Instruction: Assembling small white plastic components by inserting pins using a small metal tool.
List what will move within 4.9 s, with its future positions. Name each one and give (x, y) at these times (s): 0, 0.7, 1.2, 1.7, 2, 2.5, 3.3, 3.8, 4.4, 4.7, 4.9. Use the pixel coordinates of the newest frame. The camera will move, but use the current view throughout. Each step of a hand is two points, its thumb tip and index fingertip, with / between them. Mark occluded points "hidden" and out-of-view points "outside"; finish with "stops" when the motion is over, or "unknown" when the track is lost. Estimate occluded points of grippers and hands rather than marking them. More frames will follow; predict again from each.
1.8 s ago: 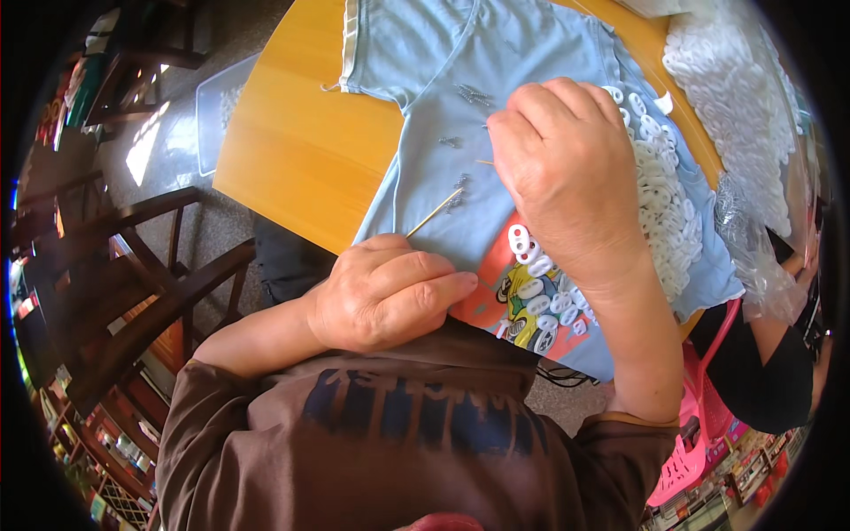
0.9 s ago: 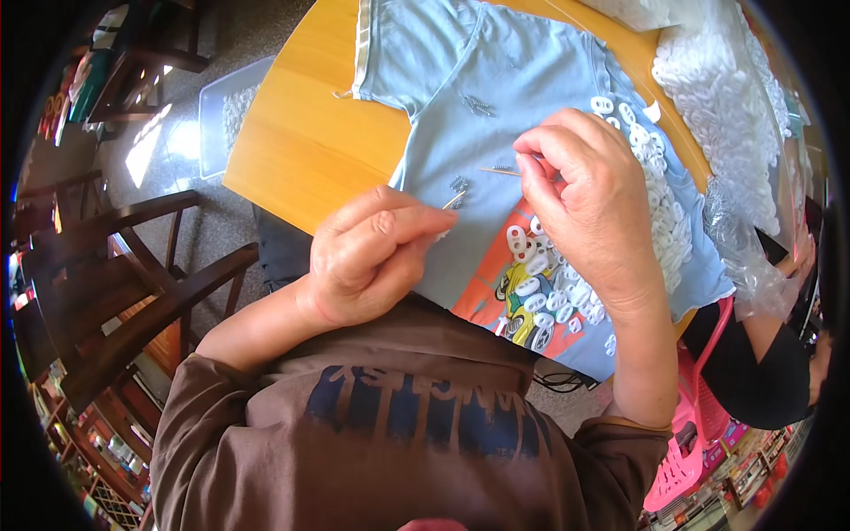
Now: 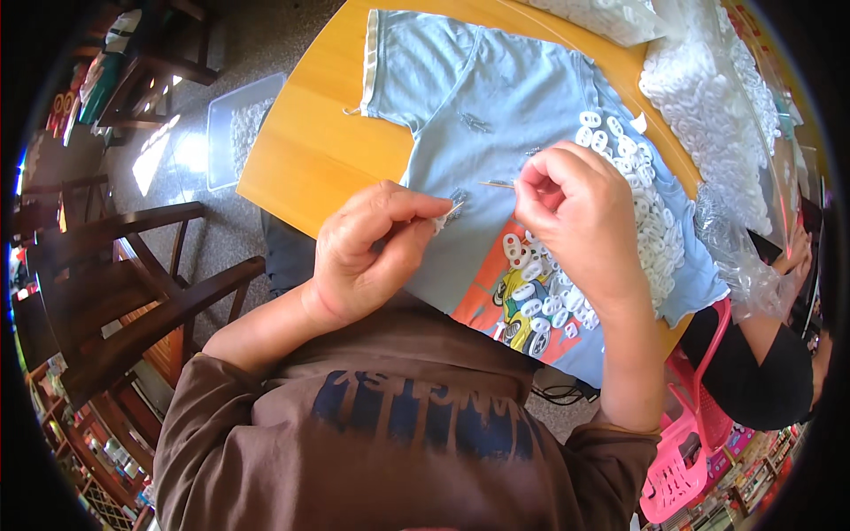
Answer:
white plastic cord-lock insert: (440, 223) (490, 244) (489, 249) (493, 261) (495, 267) (490, 264) (487, 258) (489, 252) (496, 261) (483, 262) (450, 251)
small metal spring: hidden (503, 251) (499, 253) (503, 263) (505, 268) (500, 268) (497, 262) (501, 263) (506, 267) (488, 264) (474, 262)
left hand: (421, 225)/(439, 208) (478, 255)/(492, 229) (476, 261)/(487, 239) (482, 273)/(493, 255) (476, 276)/(493, 253) (477, 273)/(486, 255) (461, 265)/(473, 255) (467, 268)/(485, 261) (478, 273)/(483, 241) (464, 270)/(471, 250) (442, 258)/(444, 239)
right hand: (530, 187)/(542, 188) (516, 257)/(531, 241) (511, 260)/(526, 245) (509, 270)/(527, 262) (515, 276)/(537, 266) (507, 282)/(527, 277) (504, 265)/(514, 256) (512, 268)/(506, 262) (514, 270)/(517, 267) (500, 270)/(501, 267) (486, 273)/(494, 259)

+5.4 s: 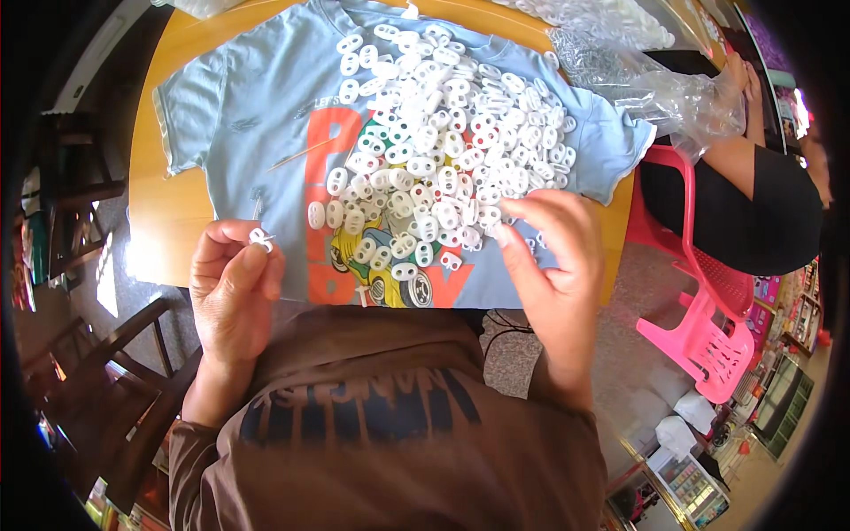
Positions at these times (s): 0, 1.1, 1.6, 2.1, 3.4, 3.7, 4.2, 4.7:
white plastic cord-lock insert: (260, 239) (321, 263) (332, 259) (334, 264) (333, 285) (346, 296) (328, 315) (316, 309)
small metal spring: (271, 238) (337, 264) (345, 258) (345, 260) hidden hidden hidden hidden
white oval cord-lock housing: hidden (365, 251) (362, 249) (363, 253) (328, 277) (342, 288) (331, 311) (318, 300)
left hand: (253, 249)/(251, 233) (308, 268)/(312, 257) (323, 264)/(322, 251) (327, 273)/(321, 254) (318, 307)/(324, 259) (333, 318)/(324, 278) (326, 333)/(317, 310) (304, 322)/(302, 294)
right hand: (508, 229)/(514, 206) (381, 245)/(365, 212) (375, 255)/(363, 223) (374, 261)/(356, 232) (334, 304)/(315, 241) (354, 324)/(328, 258) (344, 337)/(322, 285) (327, 333)/(301, 274)

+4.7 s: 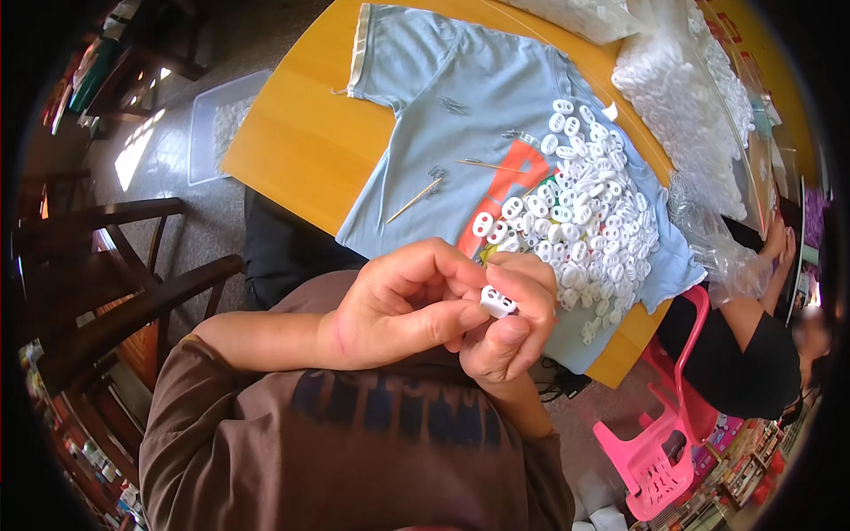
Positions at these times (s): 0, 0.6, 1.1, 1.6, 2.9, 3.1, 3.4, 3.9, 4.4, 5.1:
white plastic cord-lock insert: hidden hidden hidden hidden hidden hidden (559, 236) (531, 238) (499, 286) (438, 290)
left hand: (468, 313)/(478, 288) (192, 128)/(195, 123) (178, 132)/(174, 125) (476, 236)/(509, 222) (511, 218)/(525, 205) (513, 207)/(527, 197) (550, 218)/(544, 230) (515, 256)/(536, 220) (484, 287)/(506, 262) (425, 290)/(435, 280)
right hand: (507, 331)/(492, 272) (473, 485)/(371, 386) outside/(349, 482) (501, 489)/(416, 434) (507, 424)/(480, 357) (529, 399)/(523, 348) (559, 276)/(574, 243) (534, 261)/(550, 235) (521, 274)/(517, 236) (494, 164)/(502, 159)

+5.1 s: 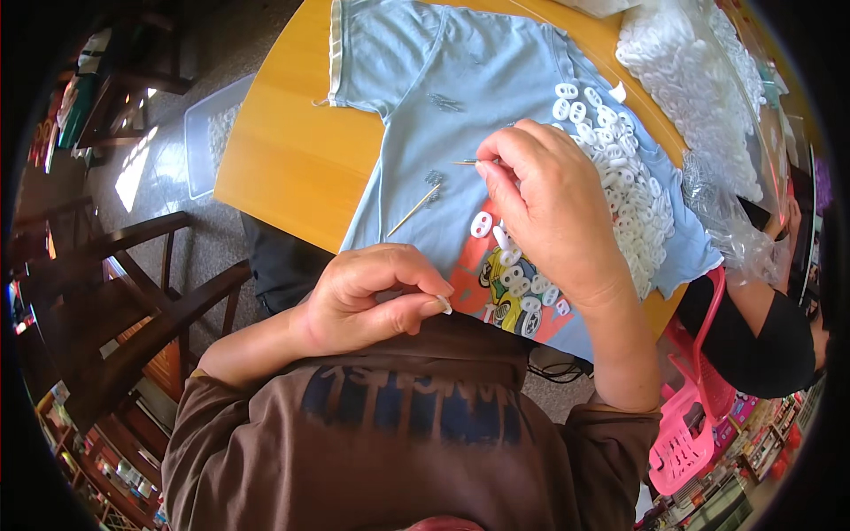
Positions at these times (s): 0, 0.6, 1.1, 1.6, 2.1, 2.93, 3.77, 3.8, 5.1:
white plastic cord-lock insert: (445, 304) (439, 285) (451, 228) (473, 234) (479, 240) (478, 231) (490, 251) (489, 252) (481, 221)
small metal spring: hidden hidden hidden (485, 236) (486, 241) (493, 238) (502, 257) (501, 257) (495, 229)
left hand: (432, 305)/(441, 295) (426, 290)/(433, 279) (433, 226)/(451, 207) (453, 235)/(472, 218) (458, 246)/(474, 231) (459, 242)/(463, 223) (461, 263)/(474, 240) (458, 256)/(471, 232) (468, 219)/(477, 213)
right hand: (495, 163)/(504, 157) (488, 158)/(500, 154) (499, 200)/(509, 191) (500, 243)/(511, 219) (500, 245)/(510, 236) (492, 259)/(503, 225) (509, 261)/(505, 257) (509, 260)/(505, 256) (595, 217)/(605, 200)

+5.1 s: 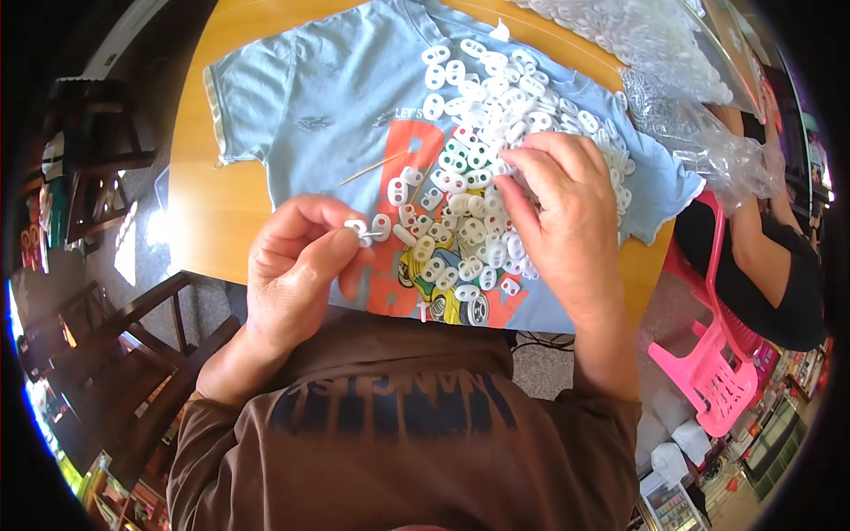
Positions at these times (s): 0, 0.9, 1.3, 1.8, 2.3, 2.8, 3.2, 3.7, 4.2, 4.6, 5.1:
white plastic cord-lock insert: (359, 232) (546, 162) (532, 159) (530, 163) (533, 165) (531, 164) (535, 164) (537, 166) (543, 168) (545, 172) (558, 180)
small metal spring: (376, 235) (564, 173) (550, 167) (546, 166) (547, 169) hidden hidden hidden hidden hidden hidden
white oval cord-lock housing: hidden (561, 157) (568, 158) (561, 158) (564, 159) (551, 159) (556, 154) (557, 151) (557, 153) (558, 157) (563, 174)
left hand: (344, 235)/(351, 226) (526, 155)/(533, 154) (512, 154)/(521, 137) (513, 172)/(533, 147) (515, 176)/(532, 149) (522, 178)/(531, 145) (526, 187)/(537, 135) (525, 188)/(535, 130) (529, 177)/(542, 133) (530, 183)/(541, 144) (537, 199)/(552, 166)
right hand: (516, 179)/(516, 157) (554, 168)/(567, 150) (589, 157)/(565, 131) (576, 170)/(570, 128) (579, 166)/(572, 136) (564, 173)/(564, 147) (567, 169)/(568, 138) (559, 177)/(564, 129) (552, 183)/(564, 121) (554, 182)/(559, 124) (561, 187)/(562, 147)

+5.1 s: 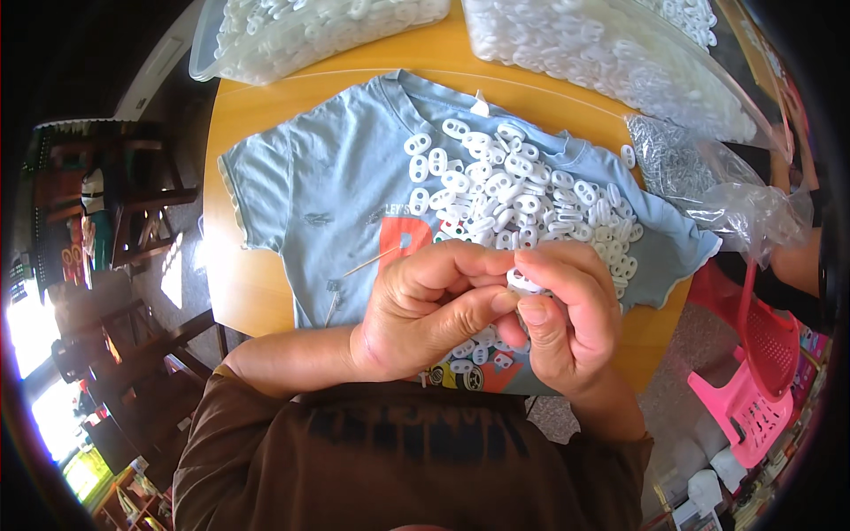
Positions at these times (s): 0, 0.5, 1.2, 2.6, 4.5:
white oval cord-lock housing: (527, 280) (544, 275) hidden hidden hidden
left hand: (498, 306)/(518, 269) (520, 269)/(538, 264) (181, 289)/(180, 281) (444, 286)/(486, 249) (502, 250)/(518, 245)
right hand: (524, 294)/(524, 255) (548, 284)/(551, 237) (621, 230)/(621, 195) (623, 257)/(620, 214) (626, 250)/(621, 207)

